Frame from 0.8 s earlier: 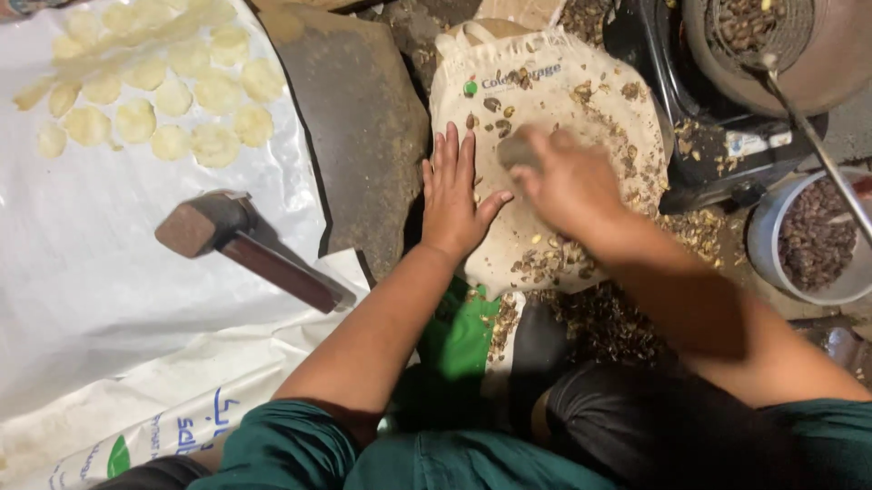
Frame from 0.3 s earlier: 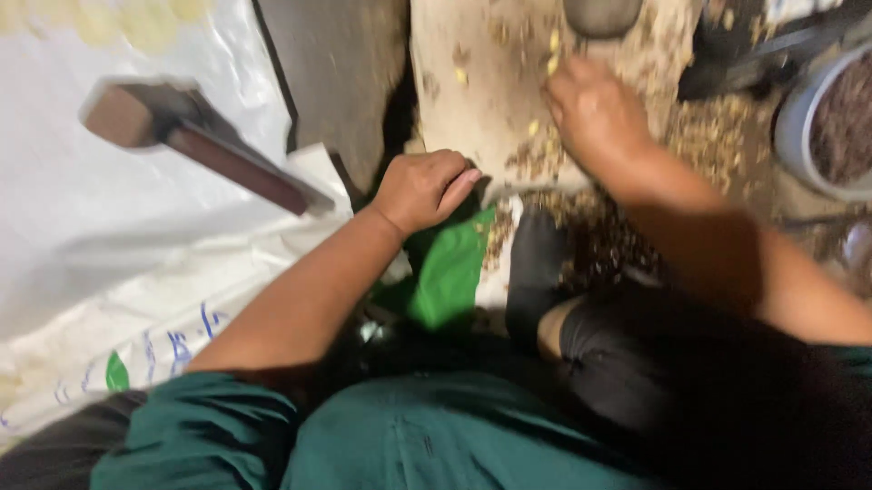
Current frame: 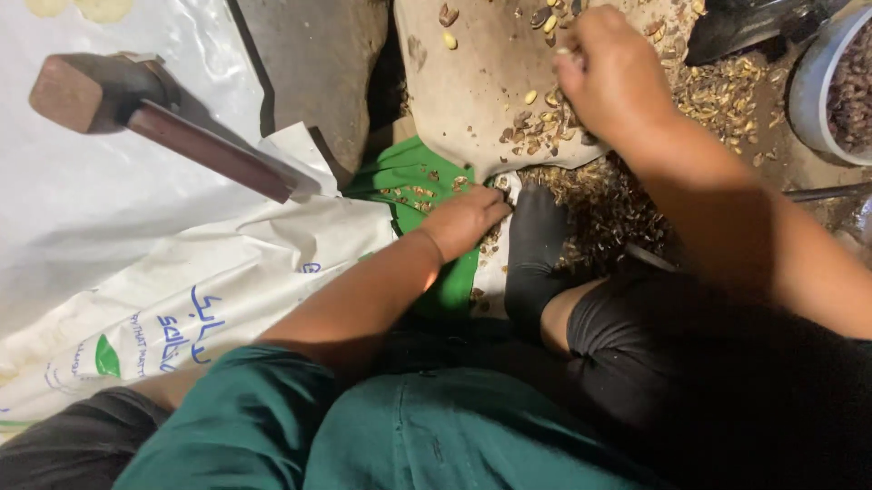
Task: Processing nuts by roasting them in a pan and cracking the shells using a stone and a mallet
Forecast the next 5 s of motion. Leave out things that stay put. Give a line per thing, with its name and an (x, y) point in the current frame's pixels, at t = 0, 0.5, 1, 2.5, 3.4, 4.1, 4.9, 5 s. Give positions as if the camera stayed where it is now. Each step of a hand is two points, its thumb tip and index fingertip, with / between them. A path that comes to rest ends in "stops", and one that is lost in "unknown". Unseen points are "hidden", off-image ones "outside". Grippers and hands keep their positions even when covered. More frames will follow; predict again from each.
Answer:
brown block-headed mallet: (139, 114) (139, 114) (139, 114) (139, 114) (139, 114) (160, 106) (47, 71) (55, 63)
handful of yellow nut kernels: hidden hidden hidden (485, 49) (508, 90) hidden hidden hidden
left hand: (496, 219)/(503, 210) (481, 231)/(487, 227) (487, 217)/(491, 211) (472, 34)/(485, 20) (511, 61)/(528, 61) (81, 104)/(97, 103) (135, 95)/(133, 91) (144, 98)/(122, 92)
right hand: (575, 53)/(577, 47) (570, 54)/(570, 51) (605, 43)/(601, 37) (613, 75)/(605, 64) (599, 47)/outside (212, 130)/(249, 82) (167, 89)/(197, 51) (155, 64)/(195, 36)

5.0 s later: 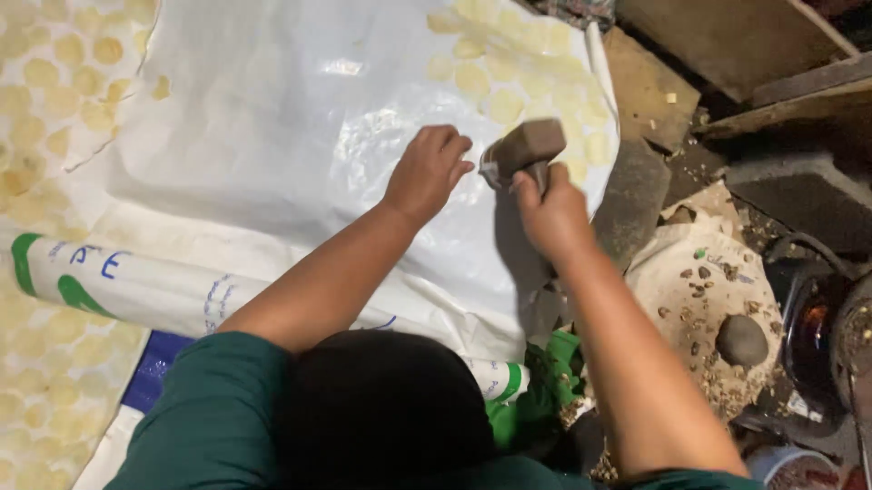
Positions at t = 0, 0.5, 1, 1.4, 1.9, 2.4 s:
brown block-headed mallet: (529, 158) (542, 128) (530, 135) (529, 138) (552, 91) (508, 86)
left hand: (463, 157)/(457, 142) (473, 159)/(468, 152) (456, 139)/(452, 140) (436, 158)/(435, 148) (456, 147)/(452, 140) (442, 139)/(439, 131)
right hand: (515, 171)/(538, 177) (535, 155)/(550, 168) (519, 162)/(544, 172) (519, 162)/(543, 172) (547, 121)/(558, 135) (508, 119)/(533, 131)

